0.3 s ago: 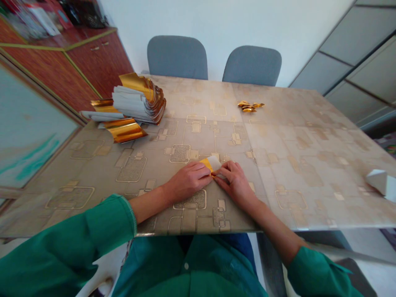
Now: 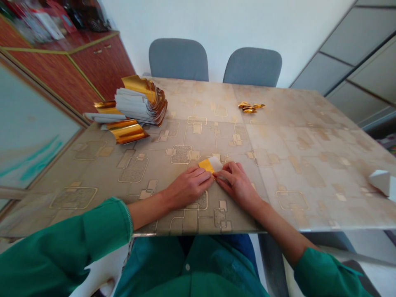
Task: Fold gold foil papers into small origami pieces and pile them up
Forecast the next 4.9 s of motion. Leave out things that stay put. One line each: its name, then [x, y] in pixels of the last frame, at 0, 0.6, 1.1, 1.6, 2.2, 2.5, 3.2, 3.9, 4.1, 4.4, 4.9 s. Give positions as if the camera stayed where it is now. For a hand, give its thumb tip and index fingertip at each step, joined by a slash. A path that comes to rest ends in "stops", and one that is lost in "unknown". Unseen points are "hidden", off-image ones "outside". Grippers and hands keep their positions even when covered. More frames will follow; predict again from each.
left hand: [210, 184]/[214, 179] [204, 175]/[210, 172] [206, 172]/[209, 174] [208, 168]/[210, 169] [201, 177]/[209, 174] [201, 178]/[209, 174] [201, 177]/[209, 172] [200, 177]/[210, 171] [200, 178]/[210, 175] [200, 179]/[210, 176] [203, 180]/[209, 177]
right hand: [218, 178]/[214, 176] [219, 179]/[212, 171] [220, 183]/[212, 173] [217, 171]/[215, 173] [217, 173]/[216, 174] [214, 169]/[215, 170] [214, 169]/[216, 169] [216, 171]/[216, 173] [214, 169]/[217, 170] stops

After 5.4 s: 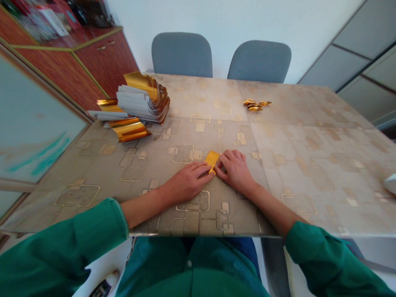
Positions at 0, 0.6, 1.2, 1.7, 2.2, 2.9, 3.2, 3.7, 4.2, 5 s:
small folded gold foil paper: [212, 161] [212, 160] [215, 160] [213, 171] stops
left hand: [207, 180]/[214, 175] [207, 180]/[214, 175] [210, 169]/[207, 169] [199, 173]/[207, 172] [199, 172]/[205, 173] [202, 177]/[207, 175] [206, 180]/[208, 177] [207, 178]/[208, 178] [206, 187]/[216, 177] [205, 190]/[215, 176]
right hand: [216, 166]/[220, 168] [217, 166]/[220, 167] [220, 171]/[220, 164] [223, 172]/[220, 170] [219, 180]/[213, 178] [219, 181]/[214, 179] [217, 179]/[216, 179] [211, 173]/[217, 173] [212, 172]/[218, 173] [215, 172]/[219, 173]

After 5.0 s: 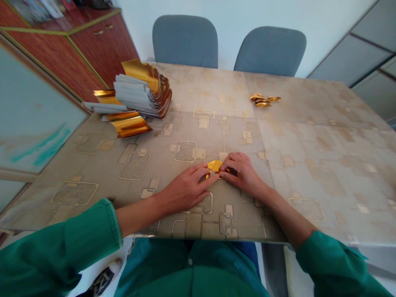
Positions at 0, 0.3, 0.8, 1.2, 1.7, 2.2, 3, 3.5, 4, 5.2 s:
left hand: [208, 191]/[219, 176] [208, 191]/[216, 177] [208, 191]/[218, 178] [209, 191]/[218, 178] [210, 191]/[218, 178] [209, 196]/[217, 180] [204, 200]/[216, 184] [204, 191]/[212, 183] [204, 181]/[205, 180] [209, 176]/[210, 172]
right hand: [219, 172]/[222, 174] [220, 174]/[224, 177] [219, 173]/[225, 174] [220, 173]/[224, 175] [228, 183]/[220, 179] [235, 185]/[225, 178] [225, 188]/[216, 180] [223, 193]/[215, 181] [221, 172]/[212, 166] [215, 170]/[211, 167]

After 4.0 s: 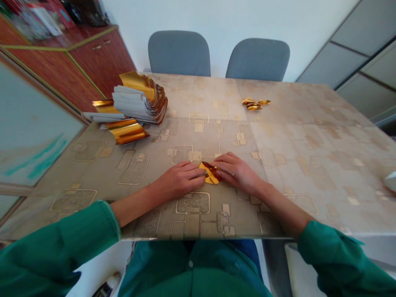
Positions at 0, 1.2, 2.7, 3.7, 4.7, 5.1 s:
small folded gold foil paper: [210, 172] [210, 173] [208, 172] [206, 170] [204, 167] [204, 167]
left hand: [201, 182]/[202, 182] [206, 177]/[207, 173] [204, 177]/[203, 179] [199, 184]/[206, 179] [193, 183]/[204, 177] [193, 181]/[204, 179]
right hand: [217, 172]/[209, 167] [211, 171]/[208, 169] [213, 177]/[210, 177] [213, 177]/[212, 178] [208, 173]/[212, 177] [208, 172]/[212, 177]

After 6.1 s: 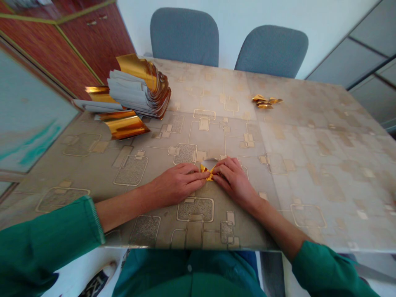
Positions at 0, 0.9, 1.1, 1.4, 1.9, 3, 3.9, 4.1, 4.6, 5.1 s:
small folded gold foil paper: [209, 170] [211, 168] [213, 167] [209, 166] [206, 164] [208, 164] [207, 160] [207, 161] [212, 162] [210, 162]
left hand: [198, 185]/[206, 183] [208, 184]/[211, 180] [209, 179]/[210, 178] [205, 176]/[204, 175] [202, 170]/[201, 170] [207, 173]/[203, 171] [203, 164]/[208, 158] [204, 165]/[209, 157] [200, 171]/[211, 164] [205, 194]/[212, 164]
right hand: [213, 175]/[213, 177] [220, 181]/[211, 182] [221, 178]/[212, 177] [218, 173]/[213, 173] [214, 174]/[210, 171] [214, 170]/[213, 170] [212, 160]/[210, 159] [212, 160]/[210, 160] [212, 162]/[211, 161] [214, 174]/[209, 163]

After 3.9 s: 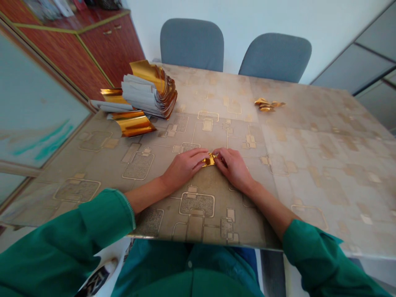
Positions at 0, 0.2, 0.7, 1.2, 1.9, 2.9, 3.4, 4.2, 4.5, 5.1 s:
left hand: [206, 162]/[211, 157] [206, 163]/[211, 156] [203, 169]/[213, 163] [207, 192]/[214, 163] [198, 199]/[210, 168] [205, 176]/[205, 169] [203, 169]/[207, 166] [209, 161]/[213, 163] stops
right hand: [214, 159]/[212, 159] [214, 159]/[212, 159] [214, 161]/[213, 160] [216, 173]/[211, 161] [209, 181]/[207, 161] [211, 172]/[212, 148] [217, 174]/[210, 158] [216, 163]/[211, 167] [214, 160]/[211, 163] [221, 161]/[219, 172]

